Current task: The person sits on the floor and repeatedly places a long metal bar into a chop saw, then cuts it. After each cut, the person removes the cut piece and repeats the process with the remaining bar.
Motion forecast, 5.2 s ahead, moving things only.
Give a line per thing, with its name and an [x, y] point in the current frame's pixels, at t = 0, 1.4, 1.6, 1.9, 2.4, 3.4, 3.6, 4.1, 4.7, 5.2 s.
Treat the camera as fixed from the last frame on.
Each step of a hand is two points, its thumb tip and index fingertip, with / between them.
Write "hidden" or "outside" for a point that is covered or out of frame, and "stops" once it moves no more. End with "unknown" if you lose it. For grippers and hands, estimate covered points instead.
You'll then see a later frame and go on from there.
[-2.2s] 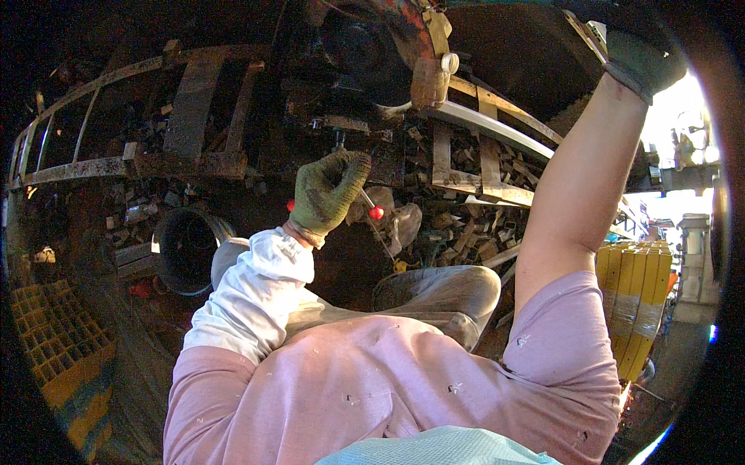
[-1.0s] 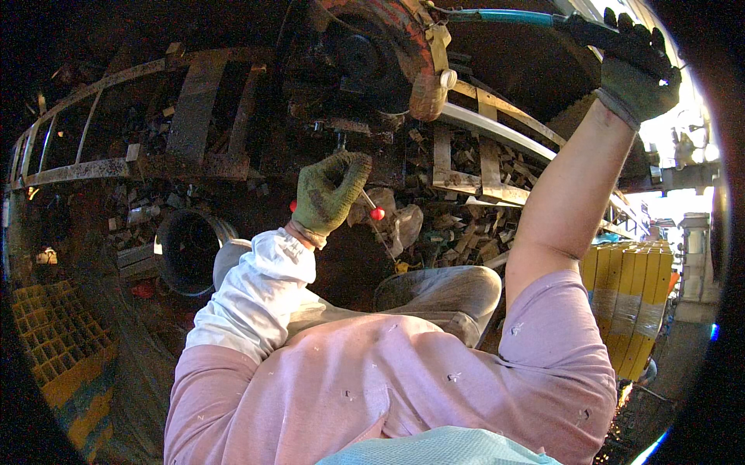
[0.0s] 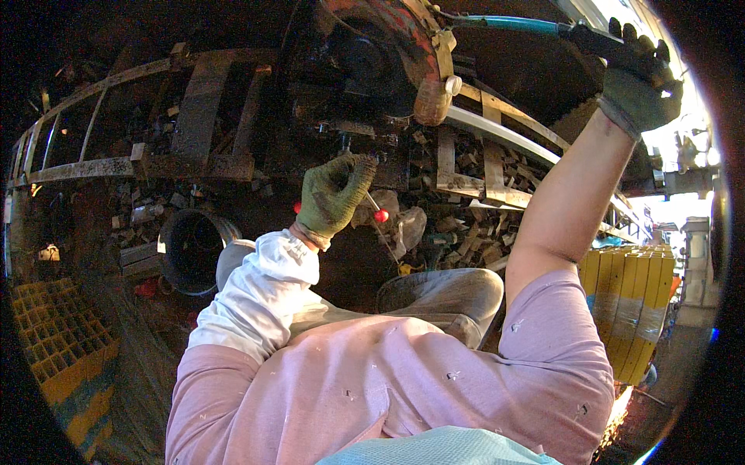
chop saw head with blue lever: [377, 49] hidden hidden outside outside stops
three-spoke vise handle with red knobs: [347, 184] [347, 184] [347, 184] [347, 184] [354, 176] [298, 155] [348, 169] stops
left hand: [373, 169]/[372, 166] [376, 173]/[375, 167] [379, 174]/[376, 165] [384, 182]/[380, 170] [372, 178]/[366, 162] [266, 212]/[260, 205] [327, 232]/[303, 225] [342, 107]/[325, 94] [251, 84]/[248, 83] [278, 116]/[265, 110]

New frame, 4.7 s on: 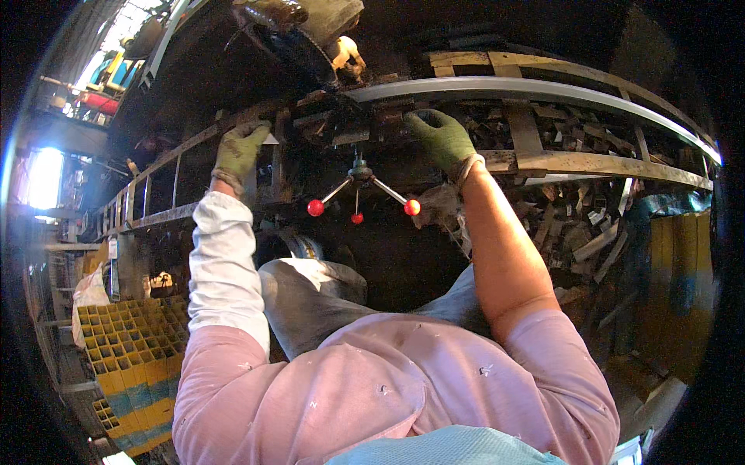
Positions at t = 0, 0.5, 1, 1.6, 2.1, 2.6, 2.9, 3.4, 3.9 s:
long square metal tube: [536, 88] [536, 88] [536, 88] [536, 84] [550, 95] [575, 128] [539, 134] [447, 124] [397, 89]
left hand: [265, 128]/[267, 127] [292, 146]/[288, 142] [335, 211]/[332, 212] [397, 253]/[385, 237] [401, 238]/[405, 199] [347, 132]/[369, 97] [224, 186]/[230, 151] [204, 193]/[195, 157] [258, 129]/[258, 110]
right hand: [406, 118]/[410, 118] [399, 146]/[405, 147] [339, 184]/[352, 189] [501, 84]/[488, 77] [518, 87]/[502, 81] [474, 106]/[433, 113] [569, 120]/[535, 93] [560, 110]/[543, 101] [474, 76]/[463, 89]

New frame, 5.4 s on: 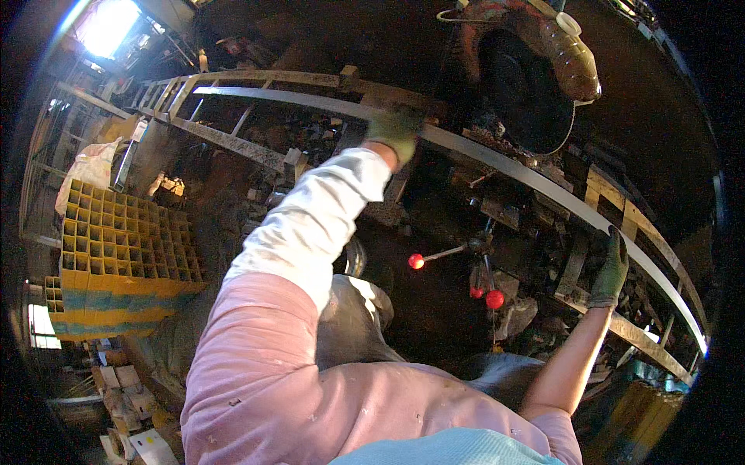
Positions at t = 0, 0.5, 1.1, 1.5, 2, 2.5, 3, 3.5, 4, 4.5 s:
chop saw head with blue lever: [530, 64] [530, 64] [530, 64] [530, 64] [530, 64] [530, 64] [530, 64] [530, 64] [524, 59] [512, 90]
three-spoke vise handle with red knobs: [480, 246] [480, 246] [480, 246] [481, 248] [481, 225] [480, 237] [479, 252] [494, 251] [488, 251] [481, 243]
left hand: [411, 122]/[413, 111] [367, 111]/[367, 99] [336, 104]/[342, 83] [327, 230]/[328, 205] [364, 265]/[364, 236] [460, 256]/[442, 243] [509, 295]/[509, 264] [490, 347]/[494, 339] [488, 338]/[489, 327] [480, 341]/[484, 323]
right hand: [616, 237]/[613, 225] [602, 232]/[600, 223] [557, 243]/[559, 238] [476, 287]/[493, 257] [415, 236]/[401, 234] [483, 273]/[494, 279] [567, 238]/[569, 234] outside unknown

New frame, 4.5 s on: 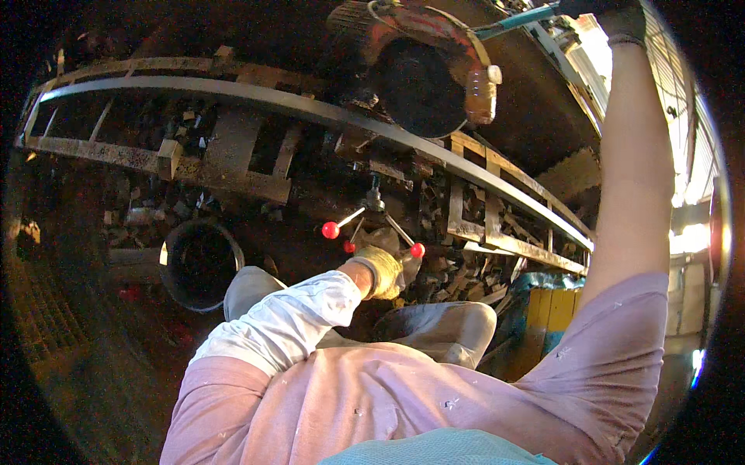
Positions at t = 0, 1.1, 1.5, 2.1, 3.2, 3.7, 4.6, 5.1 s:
chop saw head with blue lever: [428, 65] [483, 91] [490, 95] [498, 101] [459, 106] [452, 95] [450, 91] [440, 85]
left hand: [397, 292]/[390, 277] [383, 279]/[380, 254] stops

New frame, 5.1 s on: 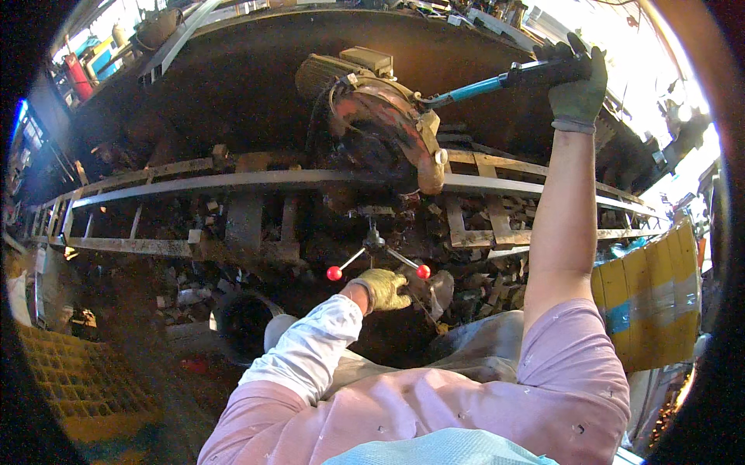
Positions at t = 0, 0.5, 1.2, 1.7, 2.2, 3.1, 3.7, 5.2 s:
chop saw head with blue lever: [375, 122] [375, 127] [385, 132] [379, 104] [374, 100] [363, 91] stops
shorter square metal tube: hidden hidden hidden [234, 177] [234, 177] [234, 177] [234, 177] [292, 184]
left hand: [408, 302]/[401, 284] [409, 305]/[404, 286] [408, 314]/[404, 293] [416, 299]/[416, 279] [414, 275]/[406, 256] [369, 254]/[339, 238] [380, 312]/[366, 309] [289, 180]/[303, 185]
right hand: [595, 51]/[572, 36] [576, 50]/[574, 39] [608, 78]/[580, 55] outside unknown

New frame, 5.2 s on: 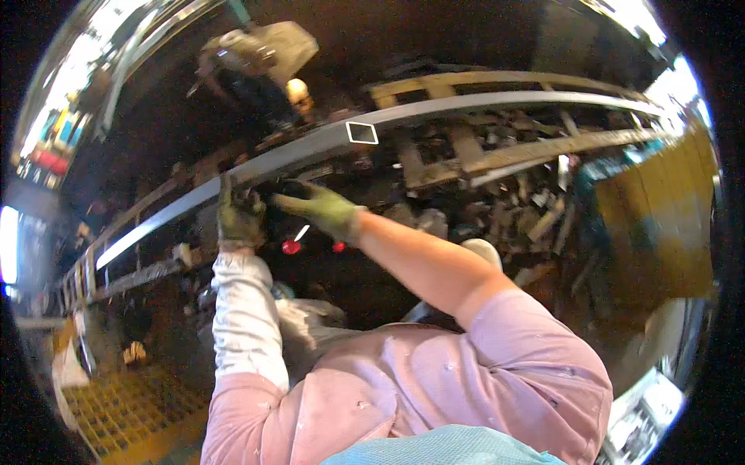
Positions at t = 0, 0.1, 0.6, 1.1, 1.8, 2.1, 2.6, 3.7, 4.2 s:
shorter square metal tube: [227, 183] [253, 179] [340, 182] [304, 261] [282, 146] [245, 106] [132, 186] [102, 110] [96, 93]
left hand: [223, 180]/[239, 177] [235, 188]/[253, 183] [183, 213]/[198, 199] [176, 242]/[180, 228] [153, 157]/[168, 136] [175, 65]/[196, 52] [282, 235]/[286, 200] [100, 177]/[113, 171] [239, 231]/[241, 216]
right hand: [284, 200]/[282, 192] [278, 160]/[269, 166] [430, 163]/[419, 155] [577, 197]/[545, 177] [669, 231]/[679, 218] [625, 289]/[635, 268] [332, 233]/[333, 205] [379, 271]/[384, 251] [412, 149]/[403, 145]

